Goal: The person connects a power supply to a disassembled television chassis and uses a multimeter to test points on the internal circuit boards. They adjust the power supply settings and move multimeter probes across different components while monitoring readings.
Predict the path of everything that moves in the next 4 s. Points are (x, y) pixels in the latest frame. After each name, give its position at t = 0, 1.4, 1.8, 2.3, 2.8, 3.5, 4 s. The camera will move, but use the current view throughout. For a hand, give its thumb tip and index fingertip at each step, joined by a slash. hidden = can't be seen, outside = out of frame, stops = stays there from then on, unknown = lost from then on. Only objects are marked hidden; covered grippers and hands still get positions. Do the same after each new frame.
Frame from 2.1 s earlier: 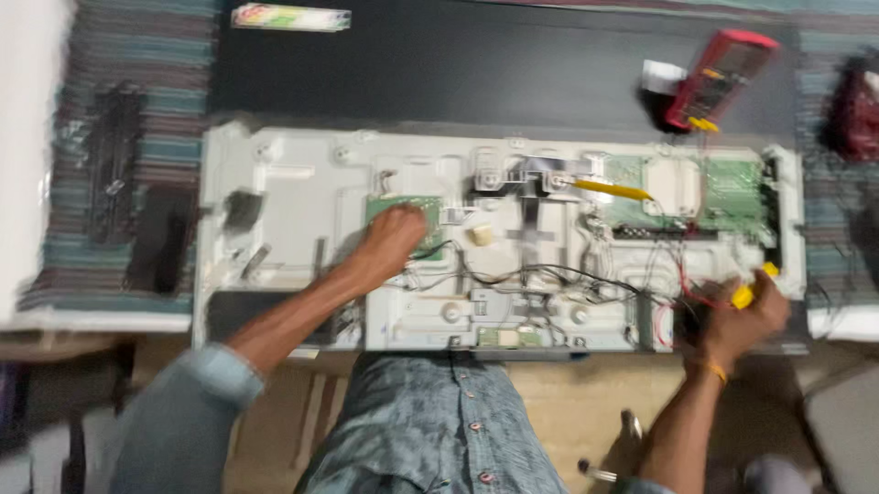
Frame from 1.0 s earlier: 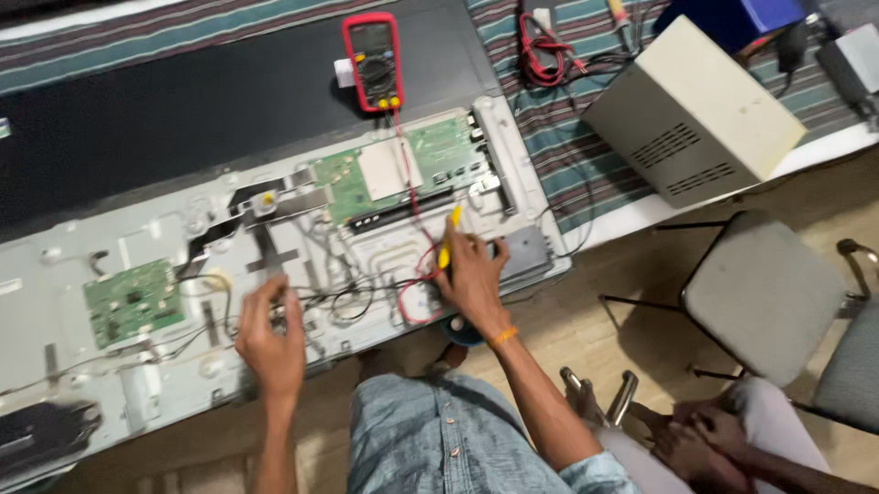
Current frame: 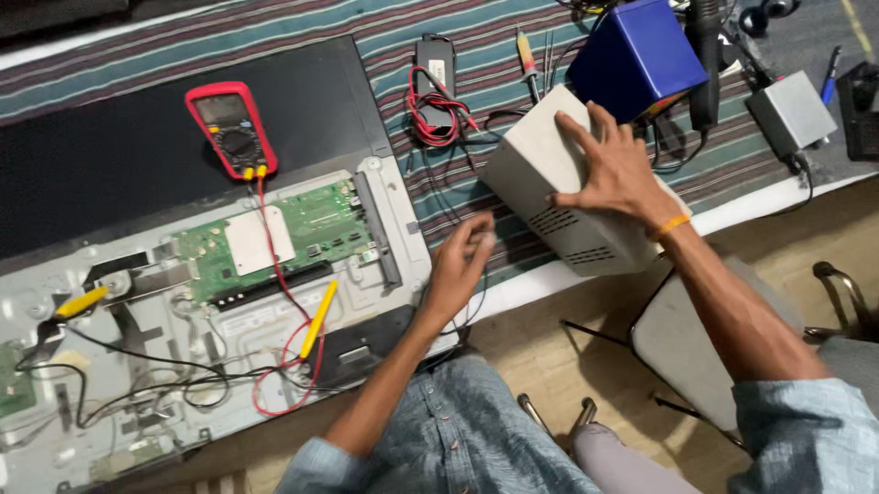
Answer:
beige bench power supply: (584, 185) (570, 222) stops
red and black test leads: (438, 113) (459, 59) (309, 266) (209, 345) (245, 318) (92, 331) (126, 264)
left hand: (491, 236)/(489, 214) outside/(466, 19) (238, 226)/(278, 199) (113, 347)/(169, 332) (12, 474)/(107, 428) (51, 277)/(68, 277) (86, 216)/(122, 227)
right hand: (554, 206)/(560, 117) (550, 96)/(591, 16) (304, 248)/(278, 222) (215, 328)/(203, 330) (315, 253)/(286, 251) (118, 484)/(120, 463) (246, 388)/(194, 408)

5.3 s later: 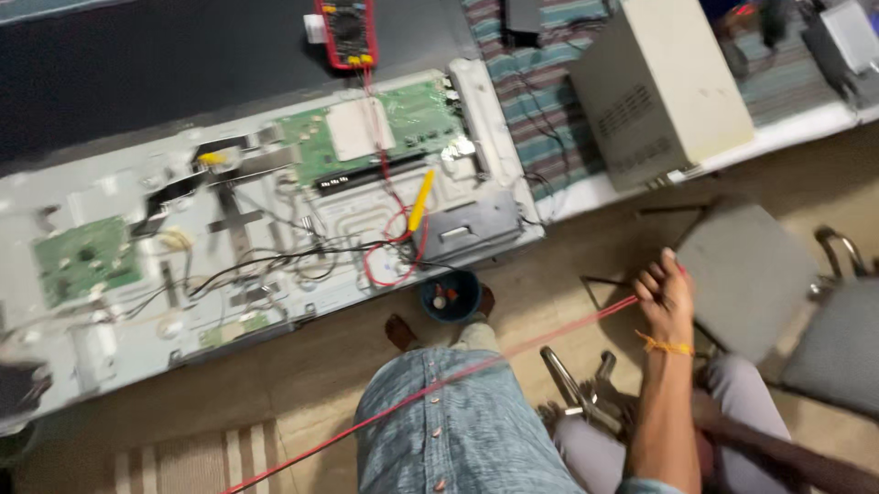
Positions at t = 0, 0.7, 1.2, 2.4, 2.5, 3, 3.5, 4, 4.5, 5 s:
red and black test leads: (460, 373) (454, 347) (601, 249) (615, 238) (619, 237) (630, 229) (604, 241) (623, 240) (620, 220) (614, 216)
left hand: (54, 451)/(82, 405) (334, 348)/(370, 335) (760, 115)/(778, 105) (707, 107)/(715, 84) (707, 108)/(716, 83) (722, 106)/(738, 82) (695, 101)/(713, 84) (713, 95)/(725, 81) (711, 96)/(723, 80) (706, 103)/(730, 81)
right hand: (672, 251)/(668, 261) (655, 234)/(651, 224) (638, 225)/(637, 227) (649, 219)/(647, 220) (652, 218)/(651, 217) (652, 215)/(651, 212) (653, 214)/(645, 217) (683, 250)/(679, 263) (634, 227)/(631, 221) (617, 216)/(616, 210)

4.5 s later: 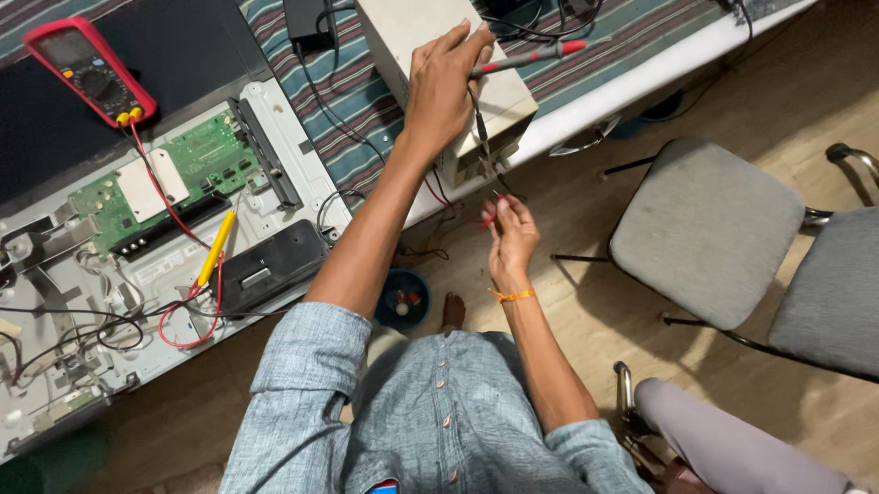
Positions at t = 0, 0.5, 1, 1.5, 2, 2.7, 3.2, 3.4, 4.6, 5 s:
beige bench power supply: (448, 78) (448, 78) (448, 78) (448, 78) (448, 78) (448, 78) (448, 78) (448, 78) (439, 35) (432, 35)
red and black test leads: (460, 203) (456, 201) (453, 203) (448, 204) (457, 200) (456, 203) (423, 79) (370, 59) hidden hidden
left hand: (483, 55)/(491, 33) (480, 64)/(491, 33) (481, 62)/(493, 34) (481, 73)/(491, 38) (481, 63)/(491, 31) (469, 78)/(487, 43) (430, 2)/(456, 13) (380, 26)/(416, 32) (412, 110)/(411, 108) (416, 112)/(420, 110)
right hand: (505, 203)/(507, 196) (492, 193)/(494, 186) (495, 196)/(495, 192) (490, 197)/(491, 191) (493, 192)/(486, 190) (518, 225)/(514, 217) (596, 87)/(590, 82) outside outside outside

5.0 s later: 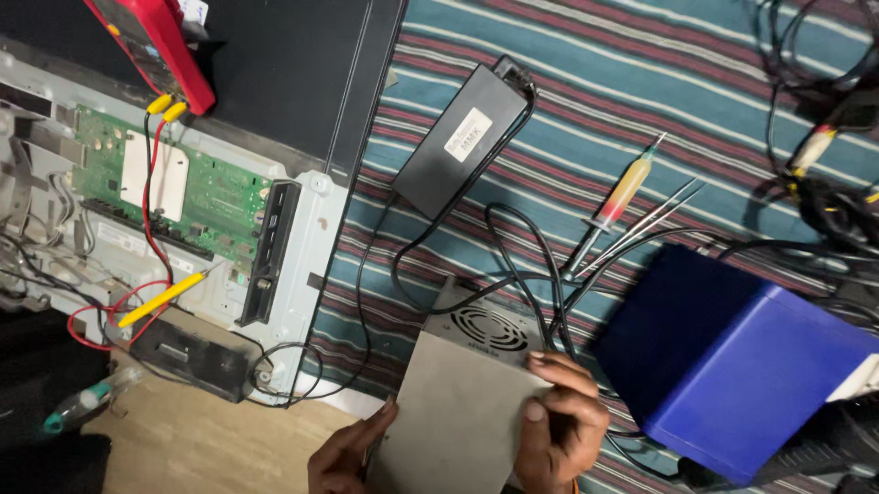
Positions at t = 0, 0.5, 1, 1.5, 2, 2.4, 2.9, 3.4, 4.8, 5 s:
beige bench power supply: (460, 405) outside outside stops
red and black test leads: hidden (294, 489) (366, 397) (371, 422) (368, 400) outside stops
left hand: (350, 462)/(365, 450) (328, 477)/(360, 441) (398, 408)/(397, 394) (386, 429)/(398, 412) (355, 440)/(324, 383) outside outside outside outside outside
right hand: (534, 398)/(555, 396) (548, 455)/(544, 441) outside outside outside outside outside outside outside outside

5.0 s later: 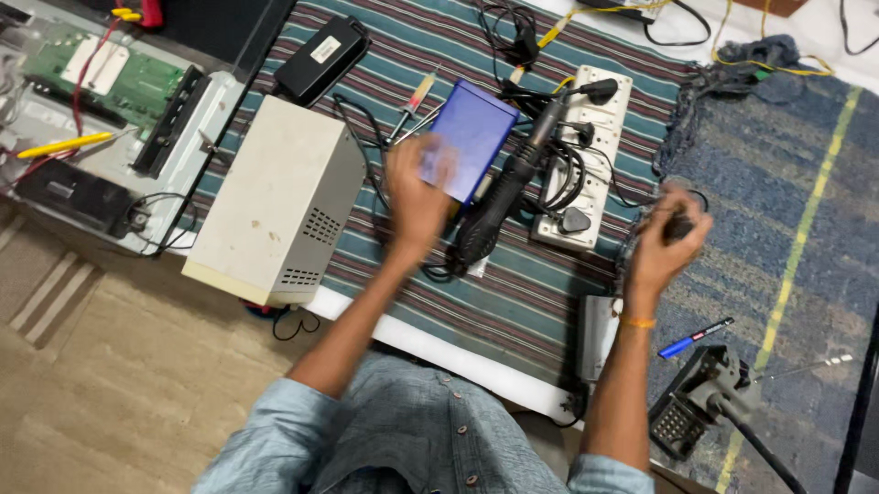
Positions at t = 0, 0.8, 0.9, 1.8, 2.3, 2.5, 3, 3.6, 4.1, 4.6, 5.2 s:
blue hot air station with black gun: (467, 144) (433, 127) (425, 121) (511, 208) (543, 334) (549, 348) (528, 349) (569, 324) stops
black power cord with plug: (570, 176) (581, 213) (581, 213) (581, 213) (581, 213) (581, 213) (581, 213) (590, 220) (645, 212) (650, 202) (627, 194)
left hand: (463, 158)/(447, 145) (397, 120)/(401, 121) (387, 110)/(406, 108) (446, 218)/(467, 206) (465, 242)/(465, 235) (486, 245)/(485, 235) (586, 211)/(611, 206) (588, 209)/(611, 196) (622, 195)/(629, 174) (618, 190)/(643, 180) (585, 140)/(580, 133)
right hand: (664, 193)/(665, 191) (489, 220)/(517, 206) (461, 181)/(498, 176) (583, 305)/(593, 276) (587, 394)/(597, 370) (591, 402)/(598, 383) (585, 400)/(599, 380) (706, 275)/(707, 259) (728, 242)/(721, 238) (658, 199)/(651, 196) (669, 193)/(669, 200)

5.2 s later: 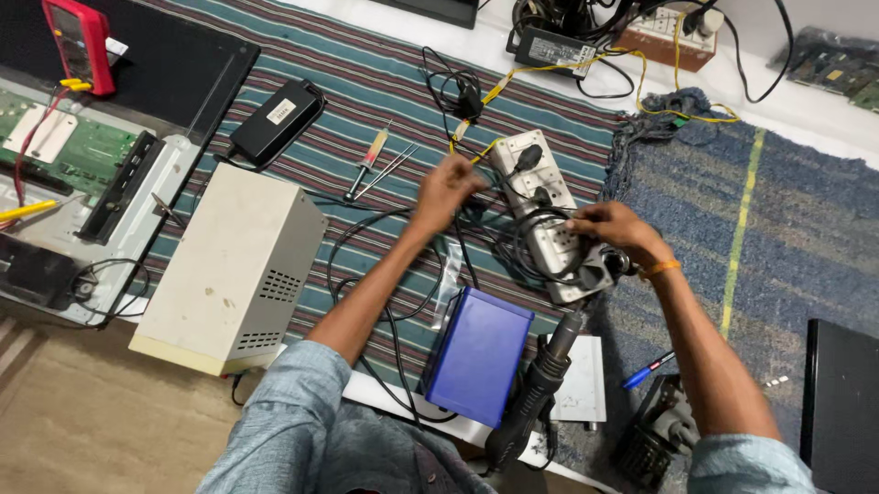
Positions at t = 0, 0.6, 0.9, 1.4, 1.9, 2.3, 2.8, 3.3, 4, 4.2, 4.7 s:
beige bench power supply: (231, 269) (231, 269) (231, 269) (230, 221) (256, 218) (276, 234) (279, 237) (276, 232) (282, 231) (280, 221) (253, 206)
black power cord with plug: (511, 233) (430, 201) (404, 164) (292, 54) (315, 103) (288, 107) (280, 95) (268, 102) (274, 119) (274, 128) (280, 97)
left hand: (480, 178)/(476, 171) (395, 70)/(409, 92) (394, 89)/(406, 109) (294, 162)/(266, 116) (288, 179)/(233, 127) (288, 189)/(235, 139) (285, 188)/(231, 140) (284, 187)/(227, 132) (293, 191)/(242, 145) (296, 182)/(242, 128) (300, 179)/(246, 120)
right hand: (566, 226)/(568, 232) (531, 204)/(538, 202) (415, 40)/(424, 22) (288, 67)/(274, 41) (292, 140)/(282, 142) (299, 129)/(287, 134) (285, 123)/(282, 119) (286, 124)/(275, 121) (277, 137)/(305, 134) (274, 147)/(298, 146) (249, 101)/(259, 96)

